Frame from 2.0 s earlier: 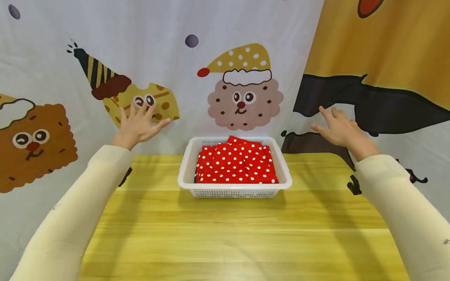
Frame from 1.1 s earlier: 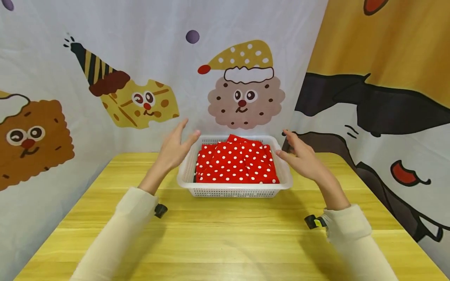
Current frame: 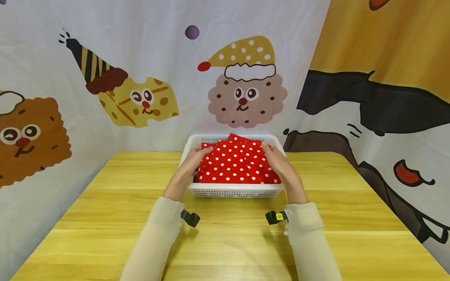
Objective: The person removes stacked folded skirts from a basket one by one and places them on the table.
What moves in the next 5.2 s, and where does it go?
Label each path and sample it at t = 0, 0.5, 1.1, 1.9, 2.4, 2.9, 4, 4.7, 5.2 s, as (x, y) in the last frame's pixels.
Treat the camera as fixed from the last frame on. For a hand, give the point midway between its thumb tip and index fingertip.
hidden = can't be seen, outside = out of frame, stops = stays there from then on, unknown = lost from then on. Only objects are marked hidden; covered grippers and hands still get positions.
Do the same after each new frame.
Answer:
red polka-dot skirt: (236, 162) (235, 163) (234, 162) (237, 154) (241, 165) (244, 181) (246, 211) (247, 236) (248, 245)
left hand: (208, 149) (210, 150) (212, 148) (211, 144) (210, 152) (208, 167) (214, 183) (217, 218) (215, 236)
right hand: (266, 146) (261, 154) (255, 158) (265, 143) (273, 147) (279, 159) (280, 179) (283, 206) (281, 221)

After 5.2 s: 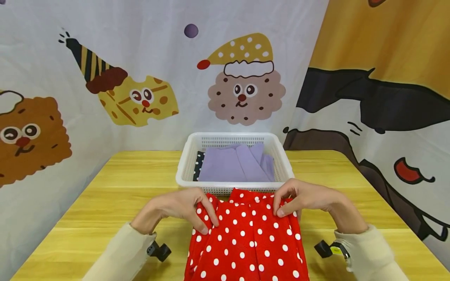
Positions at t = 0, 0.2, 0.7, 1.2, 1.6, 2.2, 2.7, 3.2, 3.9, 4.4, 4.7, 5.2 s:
left hand: (214, 231) (213, 232) (210, 230) (204, 230) (203, 227) (200, 225) (200, 222) (206, 207) (214, 139) (212, 152) (212, 153) (216, 152)
right hand: (279, 216) (276, 219) (272, 221) (276, 222) (278, 215) (277, 217) (278, 216) (288, 193) (270, 141) (260, 154) (258, 159) (258, 160)

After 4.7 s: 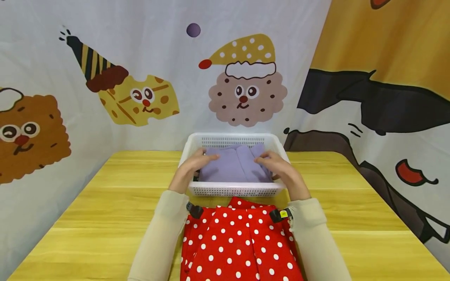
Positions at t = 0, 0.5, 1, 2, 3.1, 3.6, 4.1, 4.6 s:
lavender skirt: (236, 165) (236, 165) (236, 164) (236, 163) (236, 163) (237, 145) (225, 140) (186, 152)
left hand: (212, 153) (216, 152) (220, 156) (223, 156) (220, 152) (215, 136) (201, 131) (163, 143)
right hand: (259, 160) (259, 160) (257, 159) (253, 162) (252, 160) (257, 140) (248, 134) (211, 150)

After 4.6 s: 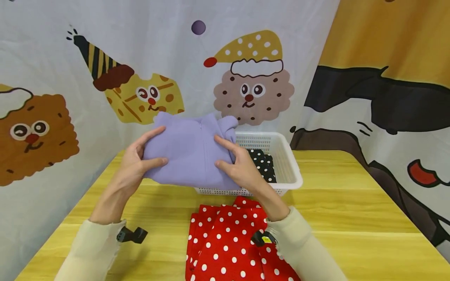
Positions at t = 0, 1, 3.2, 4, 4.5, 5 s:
lavender skirt: (191, 151) (143, 160) hidden (146, 172) stops
left hand: (167, 143) (124, 154) unknown
right hand: (216, 149) (167, 157) (159, 191) (215, 158) (267, 144) (271, 149)

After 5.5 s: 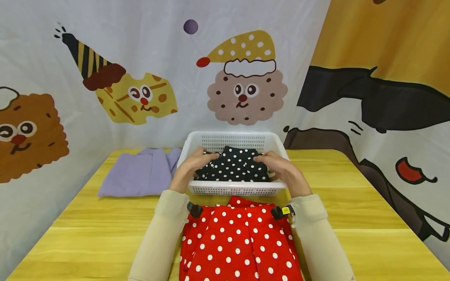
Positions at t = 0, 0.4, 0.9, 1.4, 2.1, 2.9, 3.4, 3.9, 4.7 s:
black polka-dot skirt: (233, 165) (234, 165) (235, 165) (234, 163) (233, 156) (238, 148) stops
left hand: (213, 154) (211, 159) (214, 159) (212, 155) (208, 146) (212, 139) stops
right hand: (259, 159) (256, 163) (256, 161) (259, 156) (261, 152) (268, 146) (271, 141) stops

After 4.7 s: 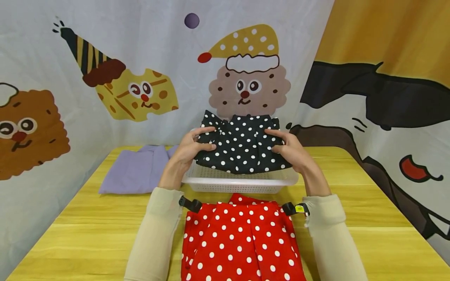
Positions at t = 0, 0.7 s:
black polka-dot skirt: (243, 145) (256, 140)
left hand: (216, 138) (225, 128)
right hand: (272, 139) (288, 135)

